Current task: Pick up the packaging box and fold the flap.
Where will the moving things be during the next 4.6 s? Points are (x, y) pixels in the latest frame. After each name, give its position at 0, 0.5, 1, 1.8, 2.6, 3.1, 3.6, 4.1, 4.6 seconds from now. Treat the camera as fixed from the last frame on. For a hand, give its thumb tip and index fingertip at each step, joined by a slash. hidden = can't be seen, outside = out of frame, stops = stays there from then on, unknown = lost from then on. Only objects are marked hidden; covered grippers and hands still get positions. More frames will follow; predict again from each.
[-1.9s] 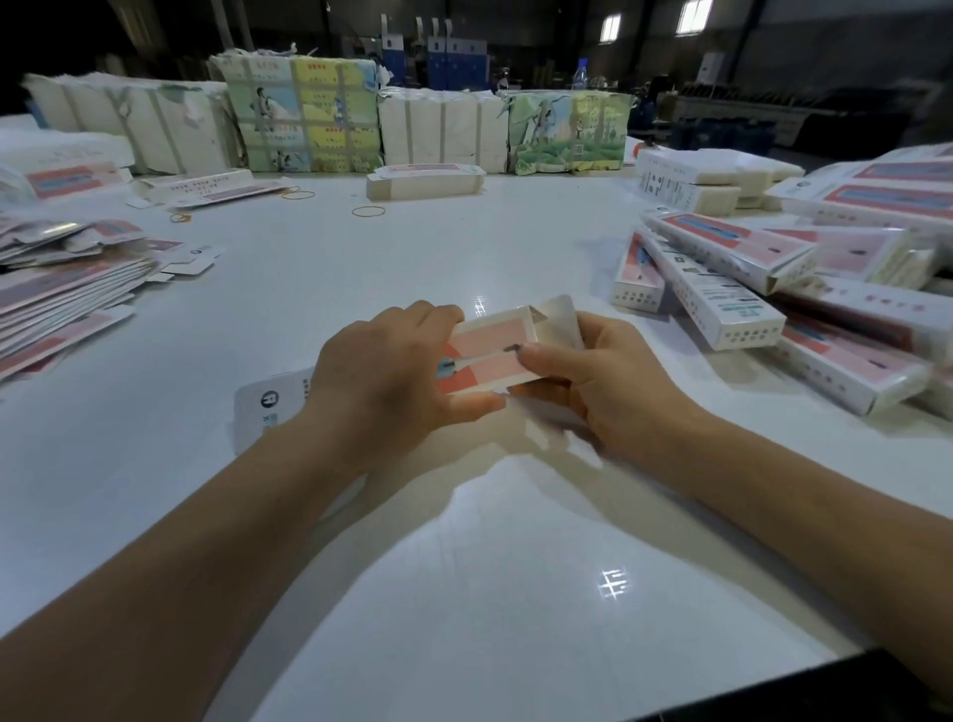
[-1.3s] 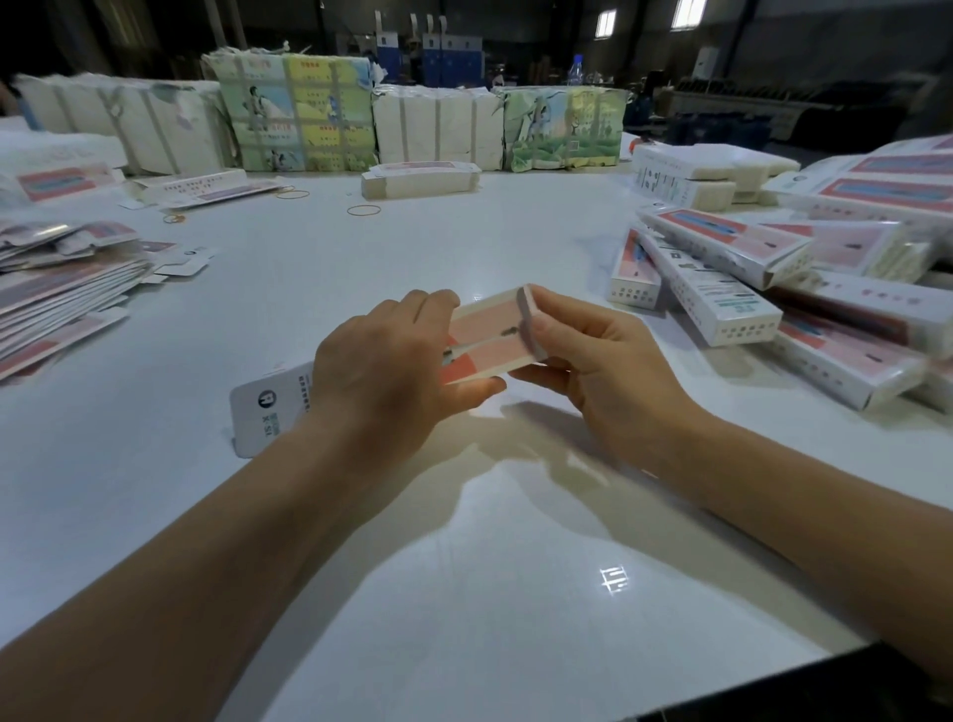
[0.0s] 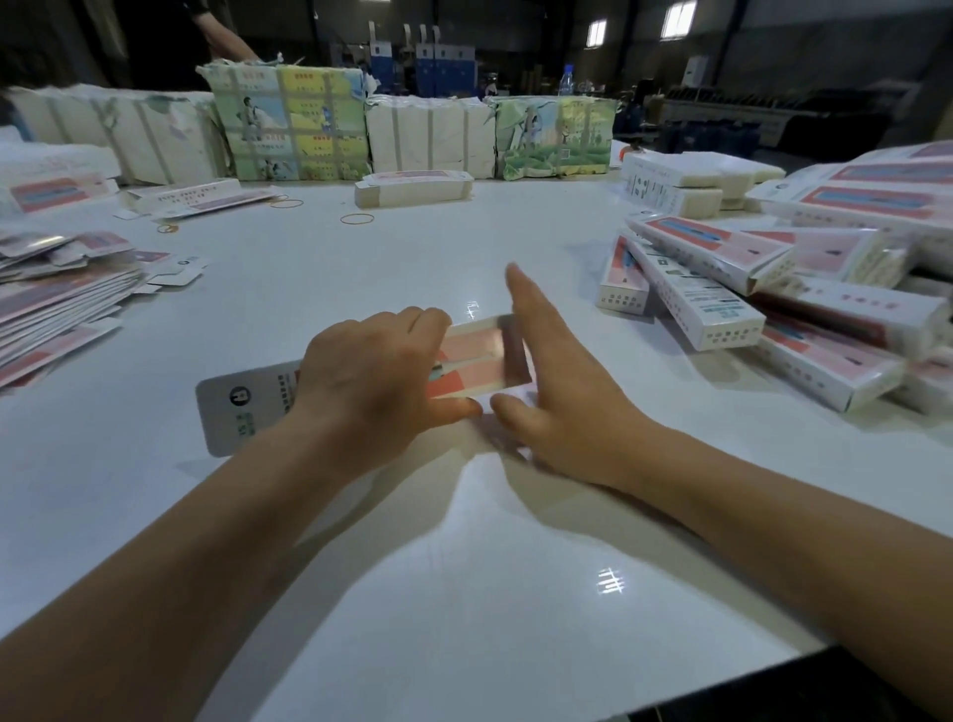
pink and white toothbrush box: (424, 372) (555, 210) (832, 185) (794, 178) stops
pink and white toothbrush box: hidden hidden hidden hidden hidden hidden (490, 356) (450, 390) (424, 369)
left hand: (480, 397)/(434, 329) (459, 386)/(447, 352) (451, 391)/(446, 386) (437, 380)/(445, 384) (110, 262)/(87, 244) (124, 226)/(100, 231) (402, 409)/(442, 370) (494, 433)/(458, 302) (479, 380)/(446, 309)
right hand: (487, 395)/(501, 266) (577, 276)/(581, 217) (853, 197)/(841, 187) (503, 374)/(490, 368) (480, 359)/(498, 384) (483, 372)/(494, 377) (607, 267)/(564, 282) (544, 334)/(536, 344) (538, 343)/(519, 331)

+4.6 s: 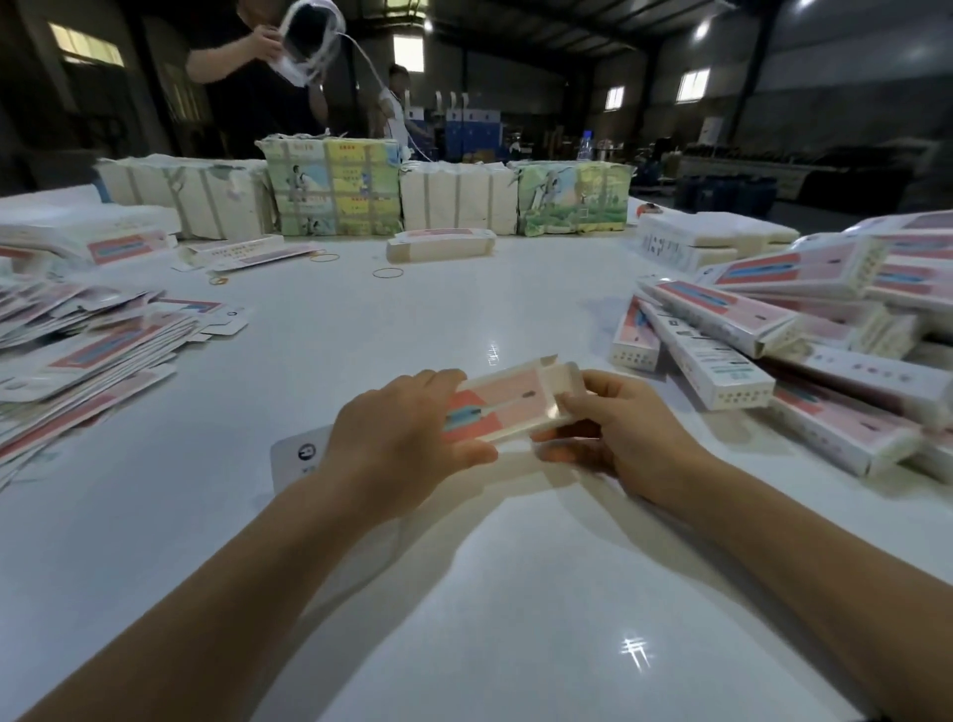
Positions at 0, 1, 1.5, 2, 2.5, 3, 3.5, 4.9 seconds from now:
pink and white toothbrush box: (447, 421) (443, 419) (453, 426) (467, 429) (421, 444) (425, 442) (407, 451) (808, 232)
left hand: (497, 434)/(469, 366) (497, 429)/(462, 376) (513, 436)/(476, 367) (530, 436)/(488, 361) (512, 447)/(470, 379) (508, 454)/(474, 371) (493, 446)/(463, 383) (481, 430)/(484, 420)
right hand: (554, 400)/(536, 388) (542, 396)/(538, 351) (543, 395)/(522, 407) (540, 390)/(537, 382) (537, 389)/(501, 372) (547, 394)/(504, 386) (504, 431)/(493, 360) (862, 189)/(852, 146)

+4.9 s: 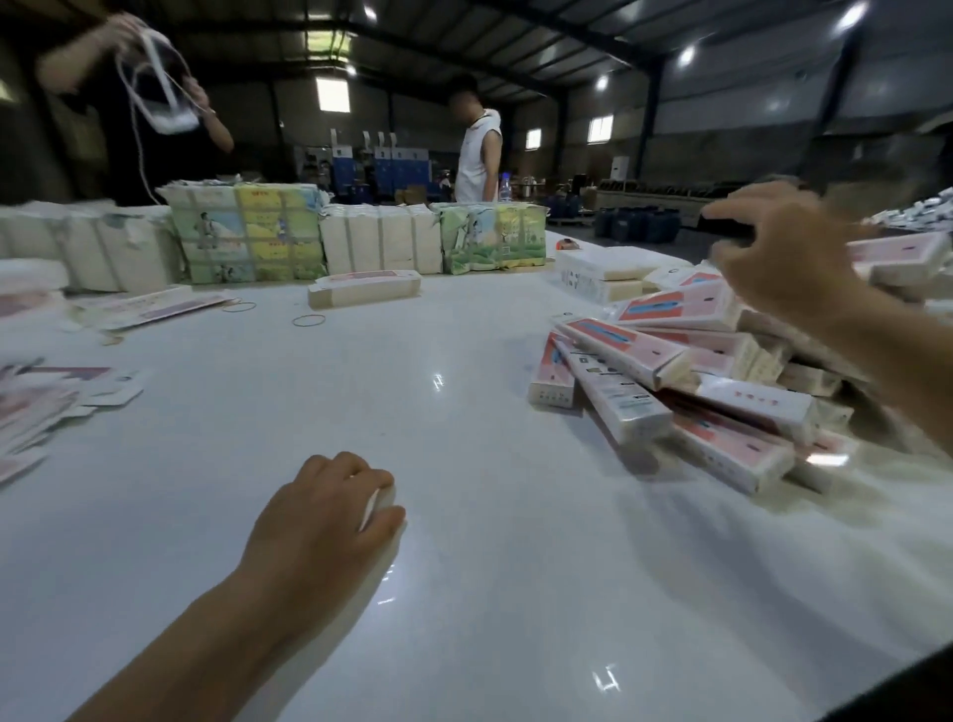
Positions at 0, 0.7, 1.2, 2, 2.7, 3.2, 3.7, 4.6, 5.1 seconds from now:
pink and white toothbrush box: (22, 405) (22, 405) (19, 426) (413, 446) (361, 488) (348, 500) (323, 483) (340, 495) (344, 503)
left hand: (396, 491)/(401, 478) (324, 445)/(326, 454) outside (337, 503)/(356, 460) (418, 523)/(367, 423) (402, 552)/(368, 441) (378, 520)/(344, 437) (399, 536)/(357, 453) (415, 529)/(370, 441)
right hand: (718, 241)/(707, 204) (458, 506)/(441, 495) (435, 495)/(425, 487) (485, 425)/(466, 437) (437, 466)/(412, 453) (427, 509)/(413, 487) (478, 419)/(472, 413) (437, 488)/(455, 381) (425, 488)/(387, 456)

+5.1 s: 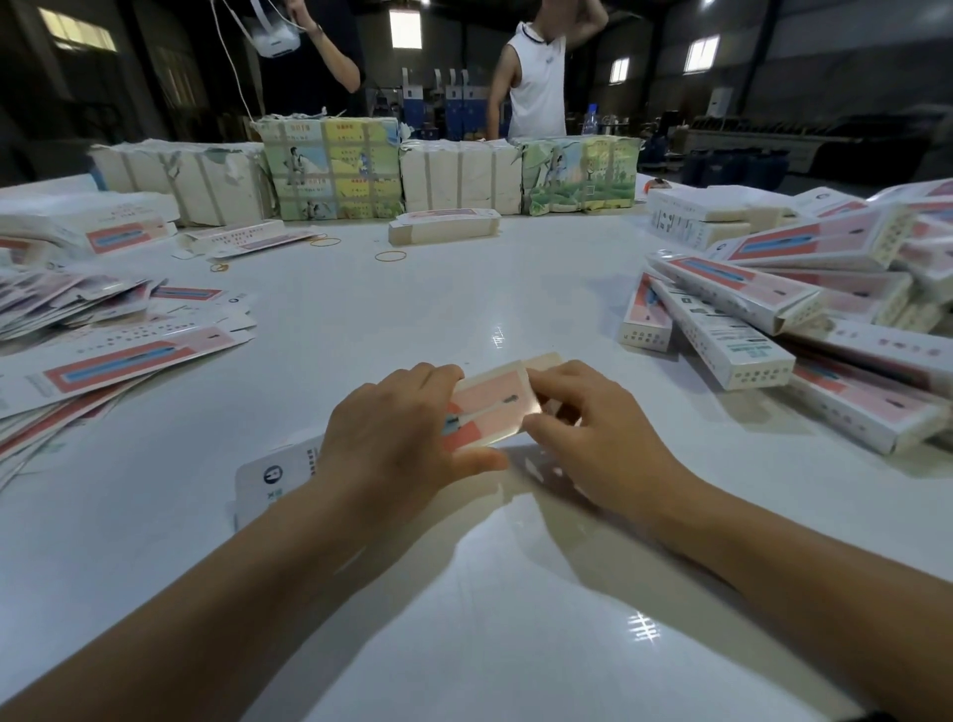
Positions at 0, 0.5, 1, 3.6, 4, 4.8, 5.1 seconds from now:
pink and white toothbrush box: (429, 427) (430, 429) (419, 426) outside (905, 199) stops
pink and white toothbrush box: (112, 362) (112, 362) (112, 362) (112, 362) (112, 362) (147, 342) (138, 344)
left hand: (512, 449)/(466, 363) (521, 443)/(467, 365) (501, 455)/(452, 383) (441, 446)/(450, 424) (461, 428)/(458, 411) (193, 368)/(146, 309) (168, 359)/(138, 335)
right hand: (523, 410)/(486, 376) (529, 405)/(520, 400) (529, 371)/(505, 344) outside (608, 283)/(585, 264) (485, 442)/(465, 433) (480, 438)/(460, 424)

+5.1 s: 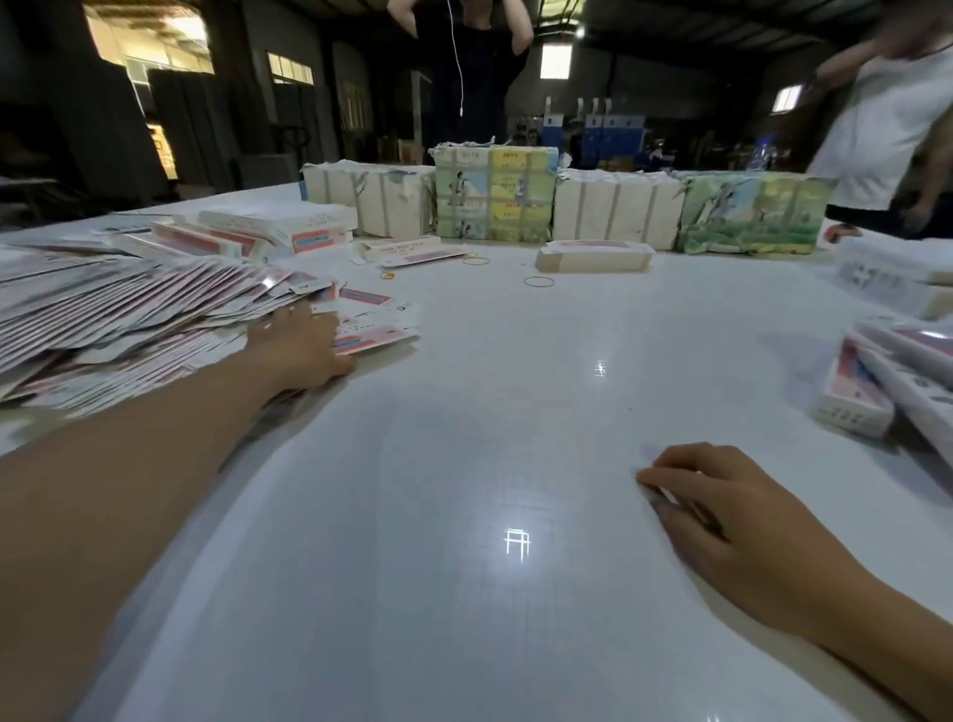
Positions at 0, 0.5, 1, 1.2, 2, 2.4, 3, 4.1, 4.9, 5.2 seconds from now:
pink and white toothbrush box: (343, 342) (707, 471) (691, 511) (674, 517) (649, 467) (671, 481) (719, 509) (736, 527) (744, 514) (750, 514)
left hand: (352, 356)/(331, 331) (612, 448)/(655, 392) (690, 545)/(653, 401) (683, 561)/(644, 412) (640, 498)/(590, 431) (661, 508)/(593, 446) (679, 524)/(627, 466) (705, 547)/(631, 476) (678, 530)/(614, 432) (683, 531)/(615, 438)
right hand: (654, 499)/(629, 478) (755, 408)/(725, 435) (729, 489)/(701, 450) (726, 504)/(698, 463) (800, 431)/(792, 404) (764, 449)/(732, 453) (774, 468)/(730, 421) (744, 455)/(724, 427) (773, 438)/(773, 413) (794, 448)/(735, 437)

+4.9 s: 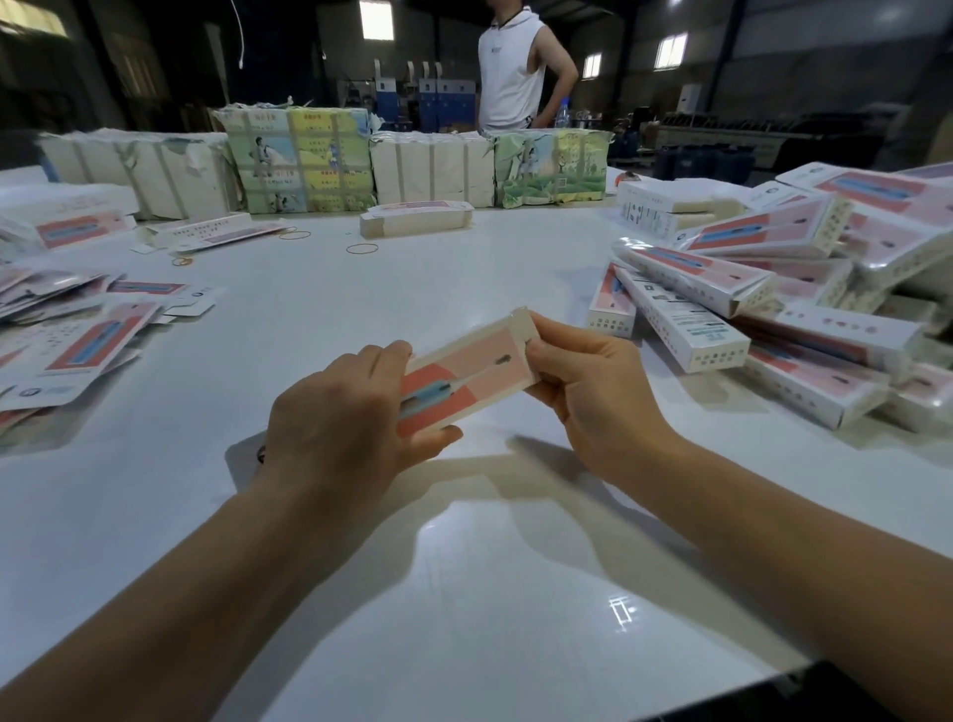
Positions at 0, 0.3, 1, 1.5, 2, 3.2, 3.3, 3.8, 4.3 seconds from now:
pink and white toothbrush box: (417, 399) (420, 398) (406, 388) (494, 264) outside hidden hidden hidden (891, 138)
pink and white toothbrush box: (86, 347) (86, 347) (86, 347) (86, 347) (86, 347) (86, 347) (86, 347) (85, 342) (448, 371)
left hand: (456, 442)/(403, 371) (459, 442)/(404, 377) (437, 436)/(396, 373) unknown
right hand: (524, 347)/(505, 323) (534, 351)/(486, 351) (472, 393)/(480, 297) (540, 311)/(528, 249) outside (483, 414)/(466, 406) (482, 417)/(468, 411) (479, 417)/(463, 410) (537, 348)/(517, 360)

